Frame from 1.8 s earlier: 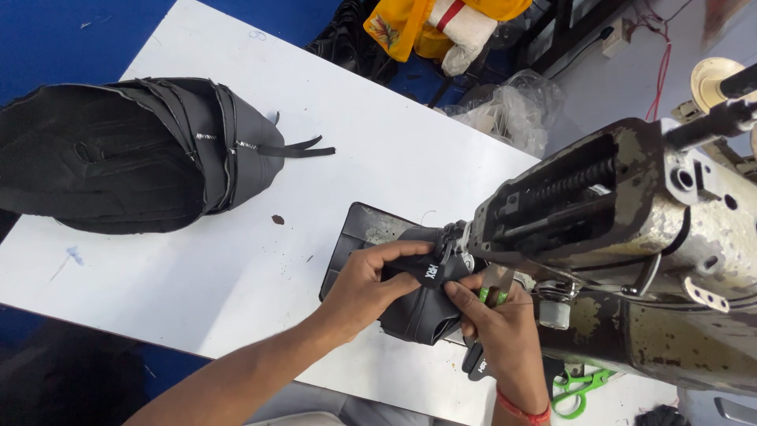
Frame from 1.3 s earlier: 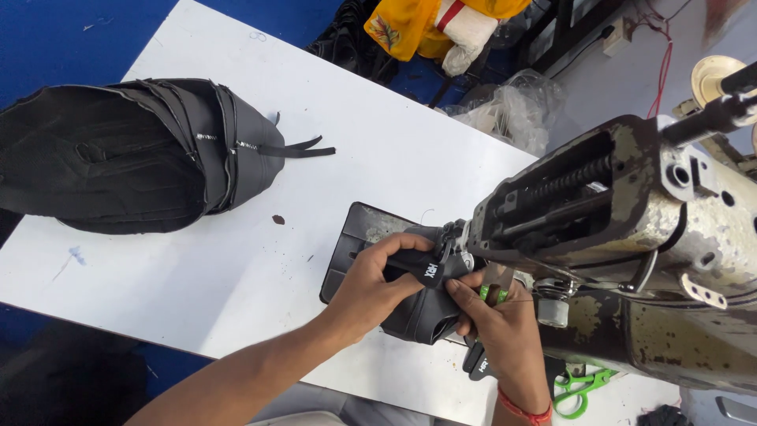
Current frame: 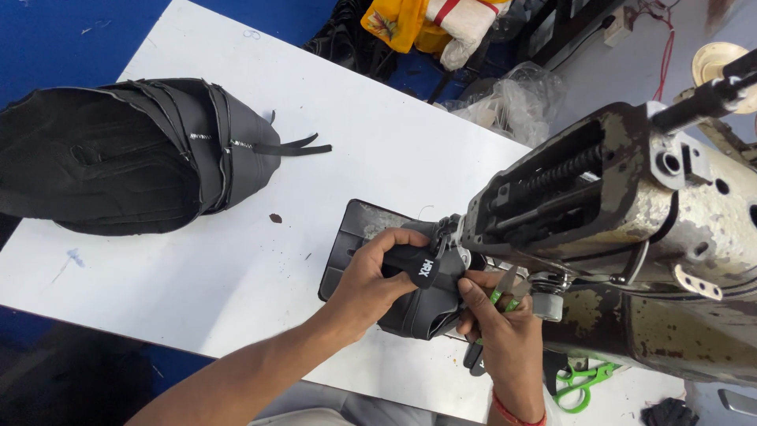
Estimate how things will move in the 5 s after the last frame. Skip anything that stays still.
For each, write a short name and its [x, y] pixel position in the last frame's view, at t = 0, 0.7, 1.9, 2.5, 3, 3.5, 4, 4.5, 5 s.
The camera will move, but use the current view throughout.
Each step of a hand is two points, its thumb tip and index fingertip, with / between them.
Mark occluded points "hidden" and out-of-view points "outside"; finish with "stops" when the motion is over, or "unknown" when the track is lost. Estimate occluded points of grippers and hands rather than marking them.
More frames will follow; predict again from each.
black shoe upper with HRX logo: [416, 288] [414, 285] [418, 265] [421, 247] [428, 241] [426, 225] [419, 234] [399, 256] [403, 267]
green-handled thread snips: [504, 293] [489, 292] [489, 281] [453, 337] hidden hidden hidden hidden hidden
left hand: [430, 275]/[427, 247] [427, 276]/[408, 232] [425, 257]/[425, 251] [425, 264]/[426, 234] [431, 265]/[427, 204] [432, 248]/[424, 199] [404, 230]/[384, 263] [407, 303]/[421, 332] [413, 269]/[411, 207]
right hand: [470, 286]/[466, 279] [448, 283]/[460, 262] [450, 261]/[452, 258] [416, 311]/[440, 289] [416, 313]/[435, 287] [449, 279]/[458, 255] [460, 283]/[472, 262] [453, 306]/[443, 270] [462, 303]/[446, 266]

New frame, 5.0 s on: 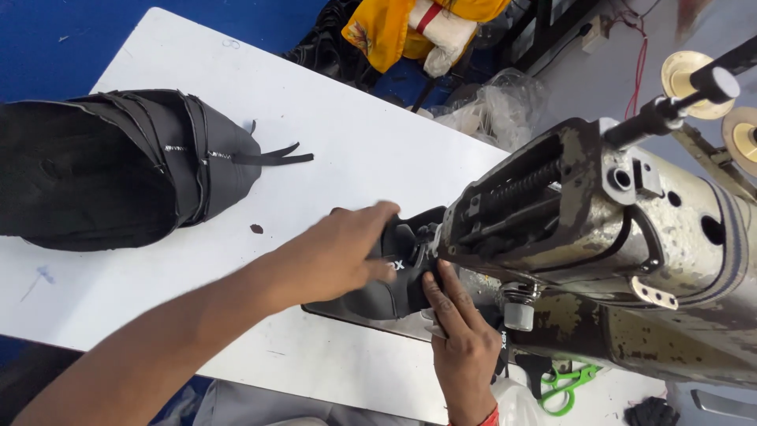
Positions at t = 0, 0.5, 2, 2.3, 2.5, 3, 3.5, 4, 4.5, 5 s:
black shoe upper with HRX logo: [384, 275] [387, 275] [396, 273] [397, 274] [394, 270] [397, 271] [396, 264] [401, 260] [397, 263] [397, 267]
left hand: [393, 277]/[391, 215] [394, 285]/[400, 236] [398, 269]/[414, 231] [399, 270]/[419, 232] [397, 268]/[416, 232] [399, 268]/[416, 226] [395, 273]/[403, 221] [400, 275]/[403, 220] [403, 275]/[402, 220] [395, 281]/[400, 226]

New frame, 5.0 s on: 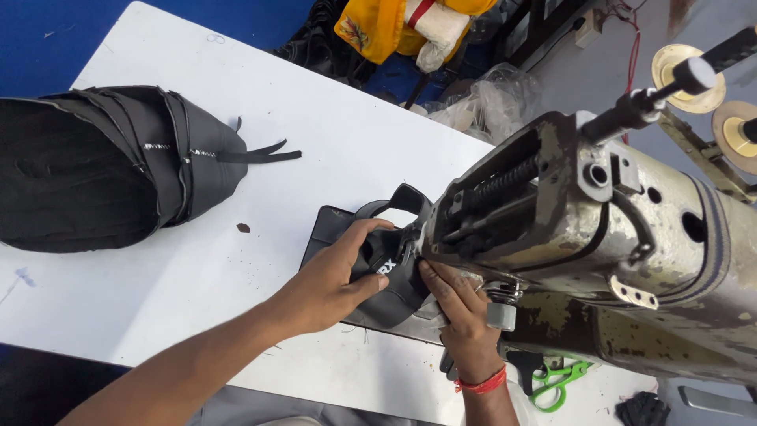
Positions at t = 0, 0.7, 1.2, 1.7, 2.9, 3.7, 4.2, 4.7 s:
black shoe upper with HRX logo: [390, 266] [386, 248] [392, 234] [406, 226] [400, 222] stops
black shoe upper with pull strap: hidden hidden hidden hidden [22, 183] [152, 269] [236, 325] [292, 339]
black HRX logo patch: hidden hidden hidden hidden hidden [474, 367] [467, 365] [451, 371]
green-handled thread snips: hidden hidden hidden [416, 377] [416, 381] [497, 340] [519, 355] [474, 386]
left hand: [386, 281]/[391, 225] [401, 241]/[432, 217] [409, 226]/[443, 205] [430, 184]/[430, 176] [299, 252]/[299, 260] unknown
right hand: [445, 289]/[423, 262] [440, 287]/[429, 262] [440, 288]/[431, 259] [405, 364]/[403, 344] [414, 383]/[409, 351] [488, 340]/[499, 327] [493, 351]/[495, 344] [449, 378]/[462, 364]

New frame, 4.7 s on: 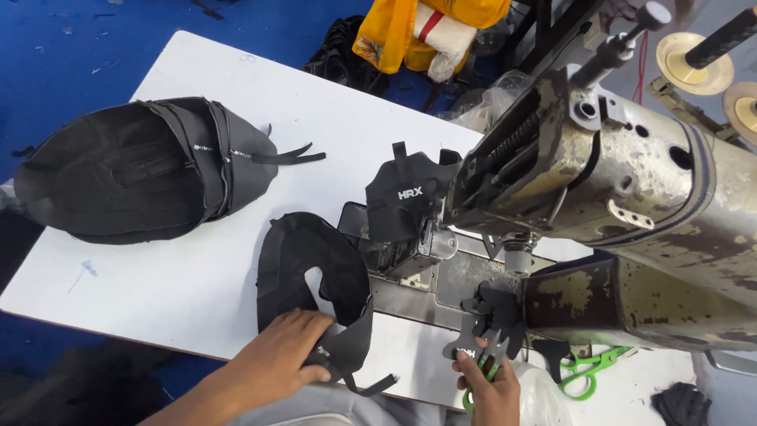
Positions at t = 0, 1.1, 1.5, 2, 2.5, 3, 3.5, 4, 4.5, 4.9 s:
black shoe upper with pull strap: [315, 296] [415, 361] [408, 367] [402, 355] [406, 359] [415, 360] [409, 365] [400, 361] [402, 351] [403, 349]
black HRX logo patch: [465, 349] [526, 360] [442, 384] [445, 372] [475, 377] [428, 370] [422, 373] [417, 360] [413, 353] [414, 352]
green-handled thread snips: [487, 362] [568, 381] [521, 408] [492, 412] [552, 396] [491, 386] [493, 395] [489, 341] [485, 332] [486, 330]
left hand: [332, 378]/[330, 327] [424, 346]/[410, 313] [426, 359]/[418, 327] [419, 347]/[409, 315] [420, 345]/[412, 313] [413, 347]/[413, 332] [416, 350]/[413, 333] [417, 340]/[405, 328] [414, 332]/[407, 321] [415, 331]/[410, 320]
right hand: [463, 355]/[475, 342] [524, 361]/[516, 341] [462, 393]/[463, 369] [464, 388]/[468, 329] [496, 370]/[501, 368] [436, 369]/[451, 374] [441, 371]/[455, 362] [423, 347]/[457, 334] [418, 344]/[452, 320] [420, 344]/[455, 323]

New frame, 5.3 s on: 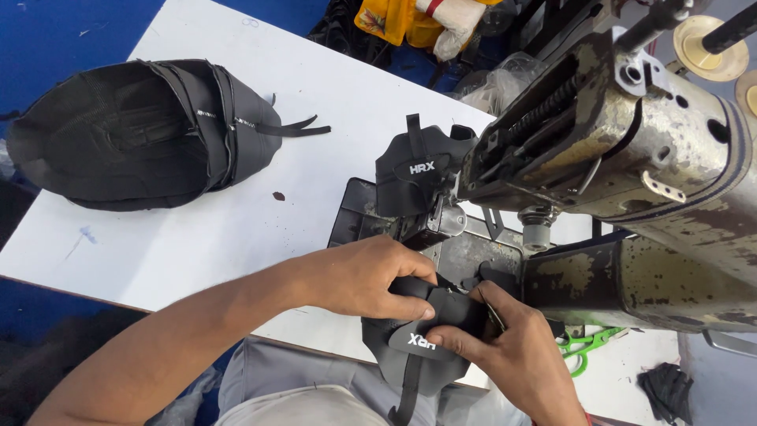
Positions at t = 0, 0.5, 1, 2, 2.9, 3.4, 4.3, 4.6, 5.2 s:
black shoe upper with pull strap: [419, 334] [418, 334] [413, 333] [409, 327] [410, 324] [419, 257] [416, 238] [418, 232] [414, 223]
black HRX logo patch: [423, 337] [423, 338] [417, 339] [413, 334] [414, 328] [422, 259] [420, 239] [421, 229] [420, 212]
green-handled thread snips: [494, 317] [497, 316] [490, 323] [486, 317] [490, 317] [488, 239] hidden hidden hidden
left hand: [426, 318]/[418, 304] [426, 318]/[419, 306] [417, 318]/[411, 305] [410, 305]/[402, 303] [415, 296]/[407, 292] [418, 228]/[414, 231] [408, 223]/[414, 216] [410, 214]/[413, 207] [407, 142]/[404, 127]
right hand: [428, 333]/[462, 310] [435, 331]/[464, 322] [427, 338]/[457, 314] [425, 336]/[453, 304] [430, 328]/[455, 298] [443, 261]/[468, 226] [437, 236]/[454, 215] [441, 229]/[458, 206] [438, 223]/[449, 223]

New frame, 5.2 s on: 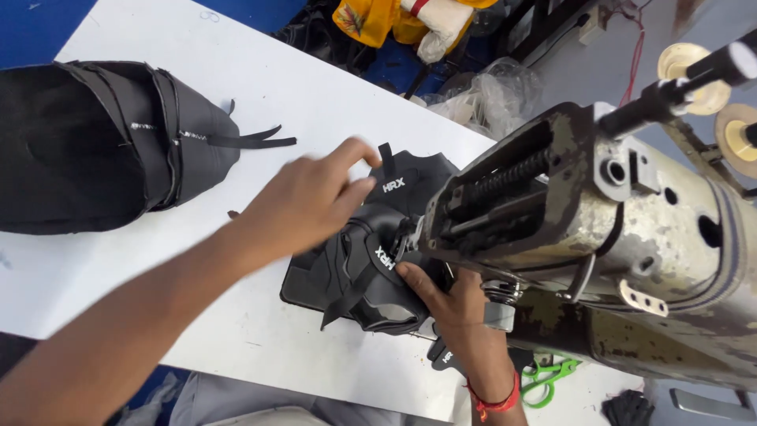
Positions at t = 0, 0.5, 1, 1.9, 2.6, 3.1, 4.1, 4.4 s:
black shoe upper with HRX logo: [408, 183] [408, 183] [408, 183] [408, 183] [408, 183] [408, 183] [318, 214] [299, 187]
black shoe upper with pull strap: [378, 267] [371, 278] [375, 287] [379, 256] [366, 246] [366, 247] [353, 273] [353, 273]
black HRX logo patch: [386, 256] [372, 257] [379, 243] [371, 236] [369, 236] [369, 233] [379, 278] hidden
green-handled thread snips: hidden hidden [437, 289] hidden [444, 298] [444, 299] [482, 328] [373, 282]
left hand: [370, 187]/[369, 166] [377, 270]/[373, 227] [381, 255]/[386, 203] [375, 249]/[356, 212] [374, 258]/[351, 218] [369, 258]/[344, 209] [307, 247]/[295, 228] [296, 251]/[265, 232]
right hand: [403, 271]/[417, 266] [405, 278]/[416, 253] [413, 273]/[431, 265] [457, 254]/[458, 232] [418, 288]/[414, 280] [419, 279]/[423, 267] [482, 336]/[482, 316] [356, 288]/[392, 275]

